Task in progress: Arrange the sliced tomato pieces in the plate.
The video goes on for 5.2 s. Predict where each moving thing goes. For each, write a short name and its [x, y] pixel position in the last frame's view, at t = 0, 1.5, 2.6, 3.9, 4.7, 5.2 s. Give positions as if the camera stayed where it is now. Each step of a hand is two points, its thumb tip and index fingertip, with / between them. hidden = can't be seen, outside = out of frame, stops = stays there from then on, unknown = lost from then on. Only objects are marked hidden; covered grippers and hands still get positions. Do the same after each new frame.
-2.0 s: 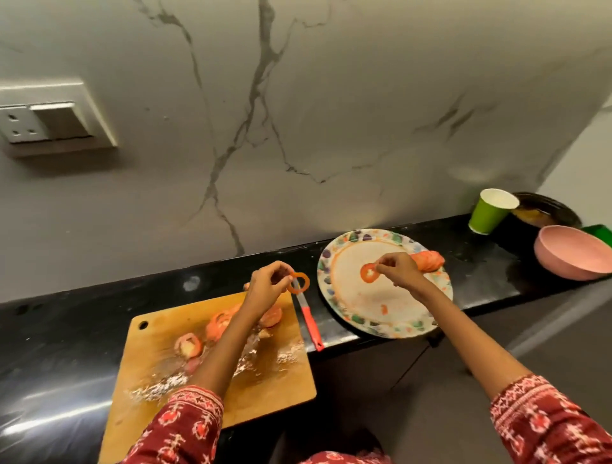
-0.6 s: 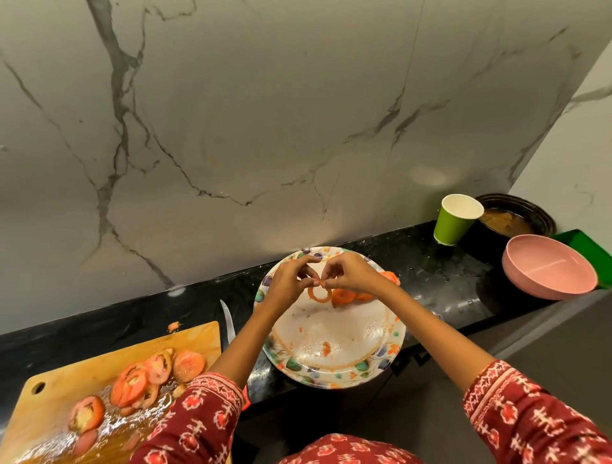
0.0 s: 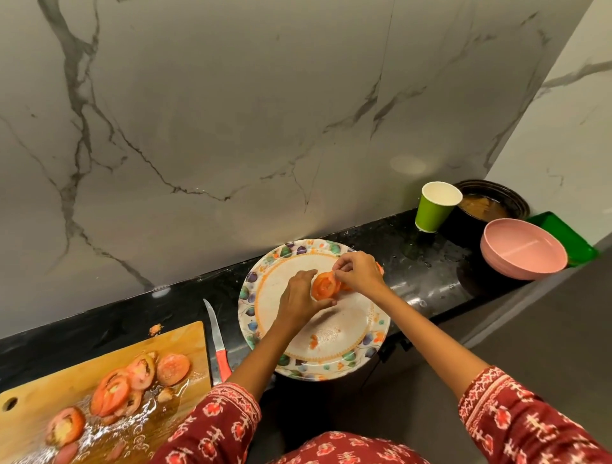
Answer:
row of overlapping tomato slices: [352, 279] [347, 276] [352, 277] [361, 272] [365, 271] [369, 271]
left hand: [336, 299]/[316, 267] [337, 292]/[323, 267] [350, 293]/[337, 262] [360, 283]/[348, 264] [367, 282]/[354, 260] [372, 282]/[360, 257]
right hand: [336, 273]/[333, 270] [334, 290]/[327, 254] [358, 288]/[346, 252] [359, 284]/[348, 248] [366, 283]/[357, 244] [378, 283]/[372, 241]

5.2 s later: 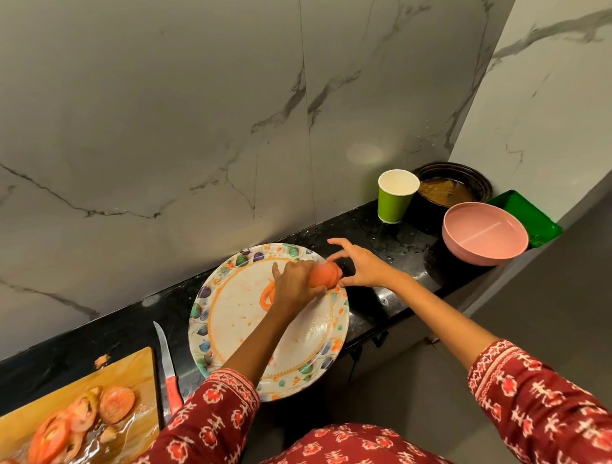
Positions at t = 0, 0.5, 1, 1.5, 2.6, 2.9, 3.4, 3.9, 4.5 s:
row of overlapping tomato slices: [322, 276] [324, 274] [321, 274] [317, 276] [295, 286] [294, 285] [297, 285] [306, 281] [306, 281]
left hand: [329, 284]/[317, 258] [335, 284]/[322, 261] [331, 282]/[318, 262] [326, 284]/[310, 257] [287, 306]/[271, 276] [286, 305]/[271, 271] [280, 308]/[267, 274] [190, 326]/[182, 305] [12, 446]/[3, 426]
right hand: [337, 285]/[328, 240] [333, 282]/[327, 242] [335, 283]/[321, 242] [335, 272]/[334, 259] [297, 286]/[288, 269] [295, 289]/[285, 265] [294, 287]/[287, 264] [232, 297]/[230, 282] [112, 397]/[110, 372]

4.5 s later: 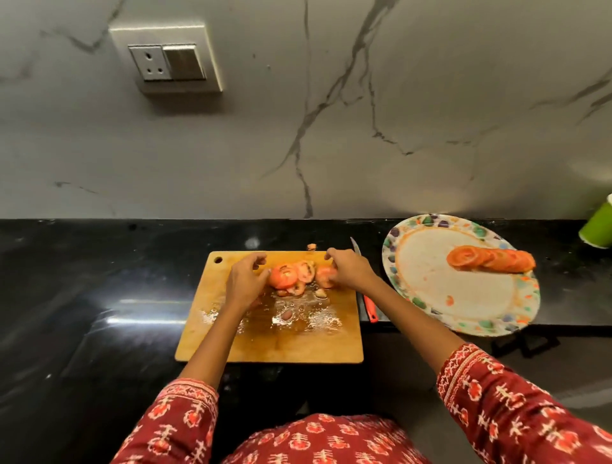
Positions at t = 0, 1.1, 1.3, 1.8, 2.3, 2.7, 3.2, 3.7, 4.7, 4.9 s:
thin tomato slice: hidden [277, 274] [280, 276] [298, 271] [303, 273] [358, 256] [418, 253] [440, 249] [441, 254] [451, 252]
round tomato slice: [326, 276] [326, 276] [320, 284] [332, 282] [328, 279] [393, 261] [459, 258] [458, 255] [481, 241] [482, 240]
left hand: [269, 268]/[264, 254] [270, 273]/[272, 268] [272, 274]/[273, 270] [291, 268]/[292, 260] [296, 269]/[298, 262] [351, 253]/[356, 250] [412, 248]/[415, 246] [437, 243]/[439, 242] [438, 256]/[441, 245] [447, 249]/[448, 245]
right hand: [326, 271]/[325, 255] [305, 265]/[304, 258] [320, 296]/[318, 277] [340, 279]/[337, 275] [330, 283]/[331, 275] [406, 260]/[401, 255] [470, 246]/[467, 244] [465, 242]/[461, 236] [493, 235]/[492, 231] [493, 233]/[493, 229]

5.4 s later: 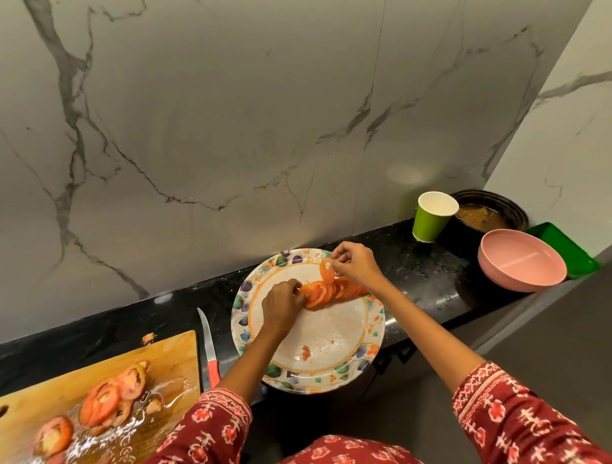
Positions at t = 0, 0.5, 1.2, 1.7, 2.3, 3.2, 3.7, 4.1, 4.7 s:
round tomato slice: [327, 271] [322, 279] [309, 294] stops
seeded tomato slice: hidden hidden [131, 382] [131, 382] [128, 384] [123, 386] [110, 390] [48, 421] [8, 428]
left hand: [306, 289]/[300, 282] [297, 294]/[294, 281] [312, 306]/[298, 287] [304, 307]/[293, 286] [156, 353]/[152, 334] [38, 432]/[39, 411] [39, 421]/[42, 399] [39, 417]/[45, 402] outside
right hand: [334, 263]/[333, 259] [326, 271]/[325, 264] [317, 279]/[317, 279] [323, 267]/[326, 266] [213, 317]/[216, 311] [130, 396]/[139, 378] [108, 375]/[109, 370] [47, 400]/[52, 394] [78, 404]/[76, 383]

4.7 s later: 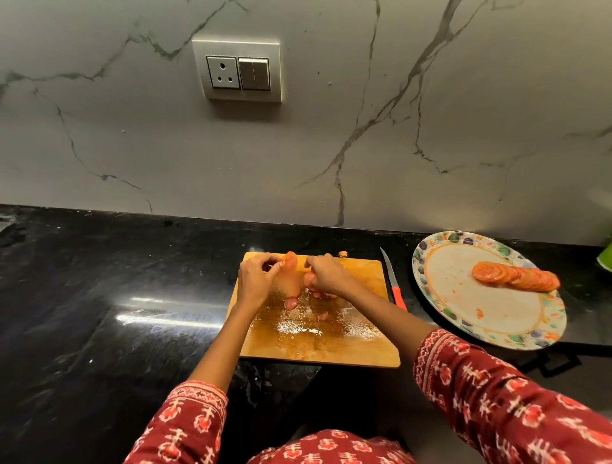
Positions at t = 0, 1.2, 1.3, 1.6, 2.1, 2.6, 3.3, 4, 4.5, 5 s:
seeded tomato slice: [290, 264] [405, 264] [421, 265] [444, 266] [457, 269] [474, 268] stops
small tomato slice: [310, 279] [454, 272] [477, 277] [491, 272] [483, 273] hidden hidden hidden hidden hidden
left hand: [280, 263]/[280, 257] [395, 259]/[399, 255] [412, 260]/[416, 257] [437, 260]/[439, 258] [451, 263]/[452, 262] [469, 258]/[472, 256] [471, 279]/[462, 257] [371, 265]/[370, 252] [297, 274]/[293, 260] [290, 271]/[290, 259]
right hand: [309, 273]/[305, 261] [460, 273]/[461, 272] [481, 278]/[485, 279] [506, 274]/[506, 272] [498, 266]/[496, 265] [484, 260]/[483, 260] [507, 247]/[507, 253] [410, 262]/[412, 258] [338, 274]/[339, 269] [327, 280]/[328, 273]

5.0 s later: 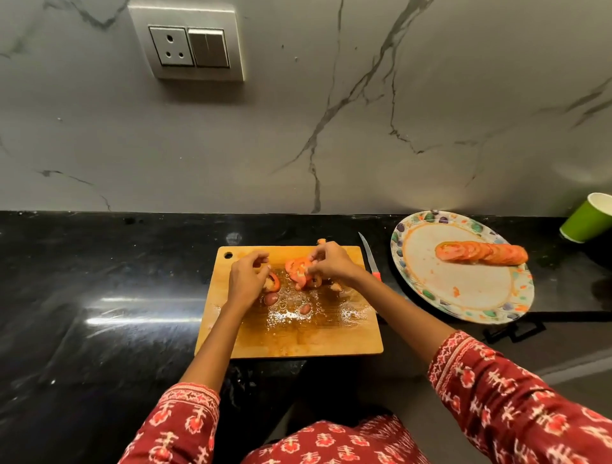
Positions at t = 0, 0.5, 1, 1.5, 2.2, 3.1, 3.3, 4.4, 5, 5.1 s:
thin tomato slice: [299, 270] [301, 266] [291, 253] [275, 257] [312, 248] [434, 249] [449, 250] [447, 252] hidden hidden
thin tomato slice: hidden hidden hidden [295, 271] [348, 270] [480, 246] [483, 241] [451, 249] [448, 251] hidden
left hand: [267, 265]/[266, 252] [294, 262]/[294, 250] [286, 253]/[285, 248] [269, 257]/[268, 254] [306, 250]/[305, 247] [431, 242]/[435, 242] [444, 237]/[446, 237] [422, 240]/[426, 235] [395, 245]/[401, 232] [382, 245]/[388, 233]
right hand: [307, 272]/[307, 264] [306, 263]/[301, 245] [295, 250]/[293, 233] [299, 275]/[300, 268] [350, 273]/[346, 262] [485, 239]/[483, 234] [488, 232]/[486, 228] [451, 240]/[449, 239] [446, 233]/[447, 234] [427, 236]/[429, 238]

